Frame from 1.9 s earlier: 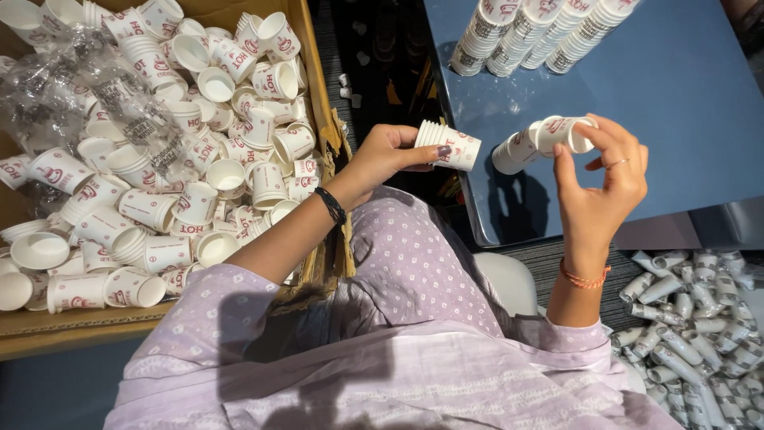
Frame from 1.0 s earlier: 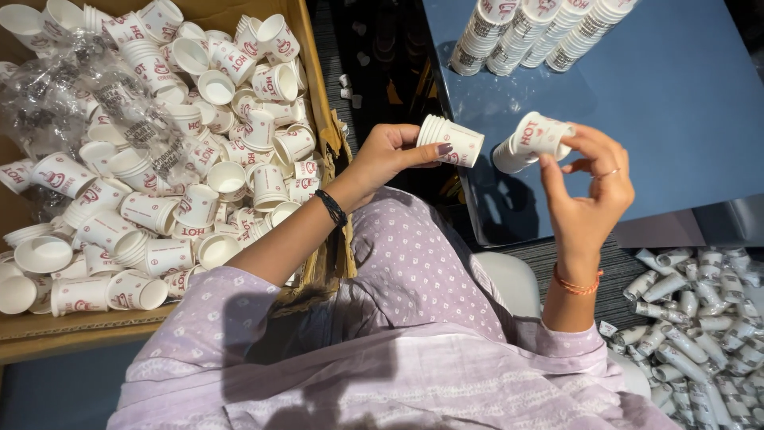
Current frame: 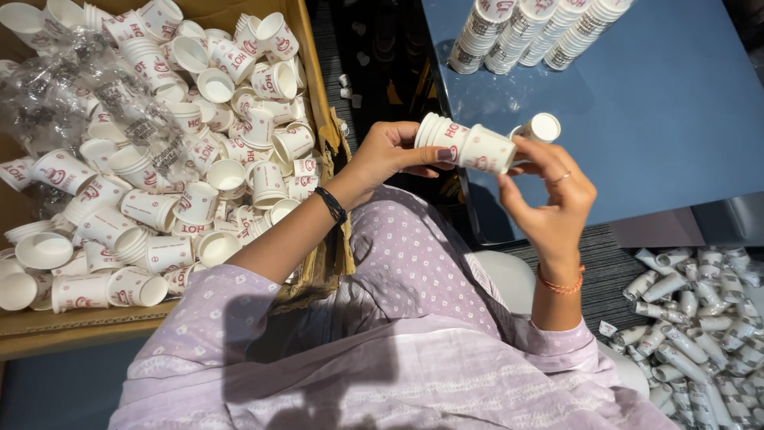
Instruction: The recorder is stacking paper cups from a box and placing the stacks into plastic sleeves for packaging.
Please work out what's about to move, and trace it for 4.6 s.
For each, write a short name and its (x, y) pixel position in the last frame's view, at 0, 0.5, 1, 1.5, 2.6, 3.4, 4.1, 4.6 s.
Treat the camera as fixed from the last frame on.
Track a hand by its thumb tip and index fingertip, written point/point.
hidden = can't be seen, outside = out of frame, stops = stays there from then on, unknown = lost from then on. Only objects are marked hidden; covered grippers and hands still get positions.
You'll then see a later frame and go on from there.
bunch of nested paper cups: (441, 140) (436, 154) (437, 156) (439, 149) (439, 160) (436, 148) (454, 163) (579, 128)
white printed paper cup: (487, 150) (583, 129) (540, 128) hidden hidden hidden hidden hidden
white printed paper cup: hidden hidden hidden hidden hidden (474, 157) (555, 119) hidden
left hand: (441, 151)/(447, 145) (435, 161)/(436, 154) (437, 160)/(437, 159) (435, 161)/(434, 156) (431, 170)/(435, 169) (432, 150)/(442, 151) (433, 160)/(444, 162) (441, 157)/(455, 142)
right hand: (501, 173)/(515, 138) (593, 149)/(614, 110) (507, 162)/(524, 138) (549, 150)/(564, 122) (538, 151)/(563, 132) (480, 181)/(493, 151) (507, 169)/(524, 150) (567, 144)/(600, 123)

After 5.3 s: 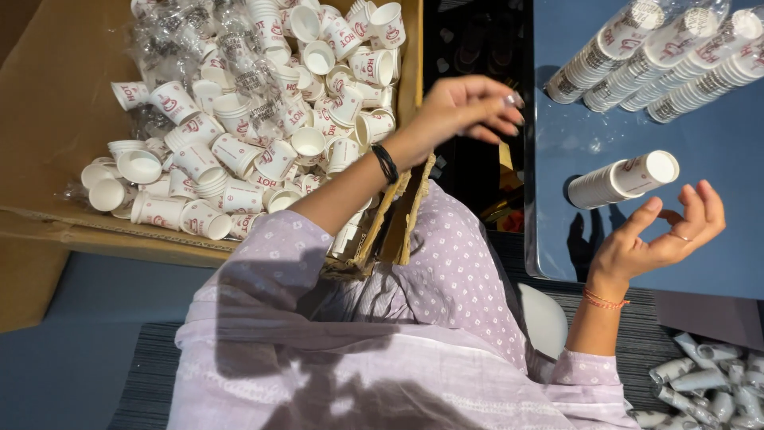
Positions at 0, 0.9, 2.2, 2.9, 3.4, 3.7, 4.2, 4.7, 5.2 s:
handful of paper cups: hidden hidden (366, 86) (416, 50) (523, 163) (516, 153) (507, 189) (483, 204) (506, 190)
few nested paper cups: hidden hidden hidden hidden (556, 195) (573, 190) (673, 164) (656, 145) hidden
white printed paper cup: hidden hidden hidden (410, 26) (527, 146) (530, 145) (529, 182) (531, 208) (703, 144)
left hand: (501, 100)/(515, 97) (370, 94)/(362, 50) (353, 102)/(358, 80) (412, 71)/(415, 46) (513, 182)/(528, 157) (519, 179)/(532, 158) (506, 210)/(530, 189) (504, 230)/(529, 204) (508, 219)/(533, 174)
right hand: (656, 196)/(683, 186) (675, 213)/(706, 197) (665, 208)/(681, 197) (573, 240)/(609, 234) (535, 207)/(574, 185) (547, 205)/(599, 191) (654, 179)/(707, 152) (580, 200)/(610, 173) (671, 147)/(727, 137)

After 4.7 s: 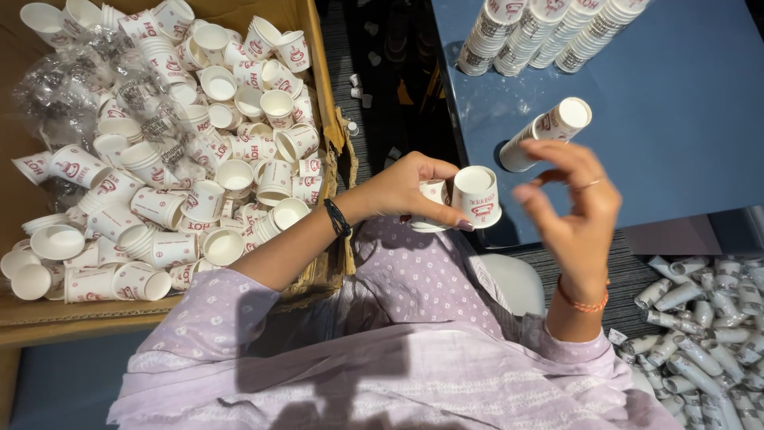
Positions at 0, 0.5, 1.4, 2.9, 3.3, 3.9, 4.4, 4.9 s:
handful of paper cups: (432, 203) (450, 185) (465, 173) hidden hidden hidden hidden hidden
white printed paper cup: (476, 197) (608, 106) (568, 116) hidden hidden hidden hidden hidden
clear plastic sleeve: hidden hidden hidden hidden hidden (498, 77) (551, 301) (761, 161)
crumpled clear plastic sleeves: (95, 96) (95, 96) (95, 96) (58, 143) (75, 110) stops
left hand: (456, 224)/(475, 193) (458, 213)/(471, 164) (457, 194)/(470, 145) (219, 83)/(172, 72) (147, 73)/(149, 71) (441, 140)/(450, 135) (528, 150)/(532, 184) (564, 101)/(564, 108)
right hand: (513, 182)/(532, 152) (583, 114)/(625, 96) (453, 207)/(481, 145) (596, 181)/(589, 160) (610, 181)/(600, 161) (515, 204)/(478, 182) (581, 223)/(573, 221) (639, 128)/(633, 118)

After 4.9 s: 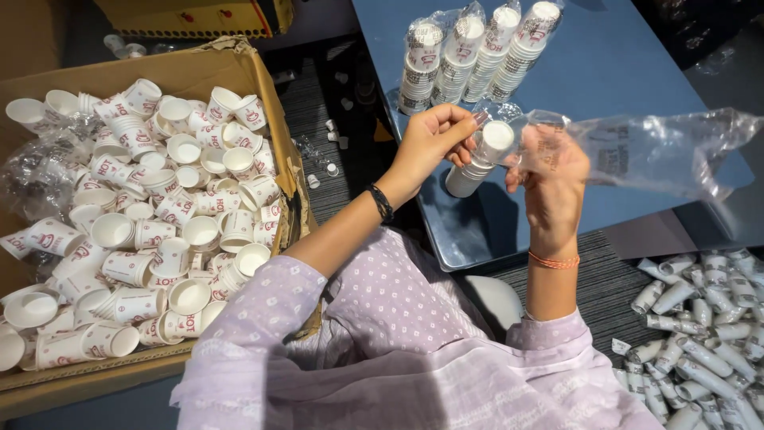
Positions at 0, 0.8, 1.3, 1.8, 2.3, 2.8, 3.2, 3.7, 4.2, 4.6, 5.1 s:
tall stack of paper cups: (480, 160) (480, 160) (469, 166) (450, 167) (467, 170) (456, 178) (446, 177) (447, 175) (478, 178) (563, 136) (581, 57)
clear plastic sleeve: (633, 150) (546, 100) (491, 139) (453, 150) (466, 163) (459, 171) (447, 172) (448, 169) (483, 173) (570, 134) (585, 54)
left hand: (471, 121)/(475, 127) (453, 151)/(453, 161) (443, 157)/(447, 124) (457, 147)/(441, 125) (461, 217)/(455, 167) (442, 206)/(432, 206) (450, 217)/(441, 219) (448, 220)/(460, 183) (464, 223)/(475, 212) (452, 211)/(481, 175) (452, 219)/(482, 182)
right hand: (532, 136)/(529, 128) (505, 142)/(500, 144) (490, 171)/(509, 146) (450, 218)/(466, 167) (481, 205)/(493, 201) (456, 236)/(450, 222) (468, 210)/(477, 201) (465, 214)/(471, 212) (475, 234)/(464, 209) (513, 169)/(544, 143) (540, 100)/(577, 84)

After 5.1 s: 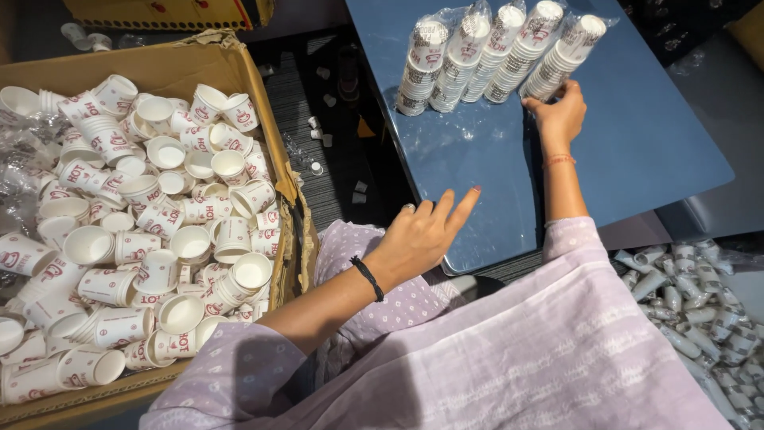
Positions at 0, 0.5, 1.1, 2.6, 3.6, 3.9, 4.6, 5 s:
tall stack of paper cups: (562, 60) (558, 48) (532, 70) stops
clear plastic sleeve: (566, 56) (560, 44) (532, 70) stops
crumpled clear plastic sleeves: (21, 167) (21, 167) (21, 167) (21, 167) (21, 167) (21, 167) (17, 135) (37, 182)
left hand: (443, 224)/(475, 186) (431, 230)/(468, 190) (411, 159)/(400, 113) (143, 188)/(125, 191) (120, 211)/(108, 229) (129, 186)/(127, 192) (96, 143)/(63, 134) (168, 223)/(147, 216)
right hand: (523, 102)/(559, 86) (523, 91)/(550, 68) (524, 109)/(589, 63) (526, 107)/(520, 118) stops

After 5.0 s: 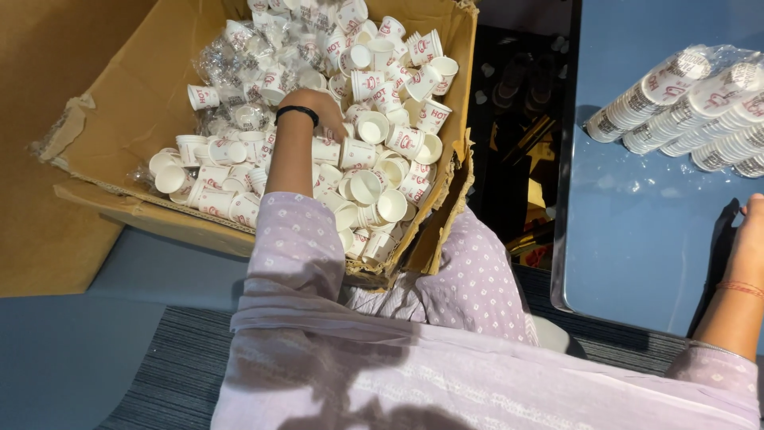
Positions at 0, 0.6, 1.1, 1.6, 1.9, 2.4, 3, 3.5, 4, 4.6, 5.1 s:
short stack of nested paper cups: hidden (373, 110) (576, 292) (576, 299) (571, 244) (582, 265) (581, 245) (584, 254) (589, 275) (589, 247) (602, 270)
white printed paper cup: hidden hidden hidden hidden hidden hidden (727, 272) (653, 269) (666, 270) (666, 270) hidden
left hand: (343, 139)/(327, 126) (383, 133)/(380, 111) (565, 323)/(574, 297) (573, 329)/(571, 300) (583, 281)/(587, 243) (589, 296)/(599, 263) (602, 278)/(611, 244) (596, 289)/(603, 248) (591, 300)/(605, 269) (603, 281)/(613, 247) (600, 299)/(616, 256)
right hand: (757, 199)/(741, 205) outside (604, 313)/(624, 277) (593, 331)/(600, 292) (635, 299)/(658, 265) (625, 304)/(671, 270) (700, 289)/(737, 260) (630, 281)/(675, 258) (596, 314)/(628, 281) (651, 280)/(704, 267) (620, 304)/(686, 278)

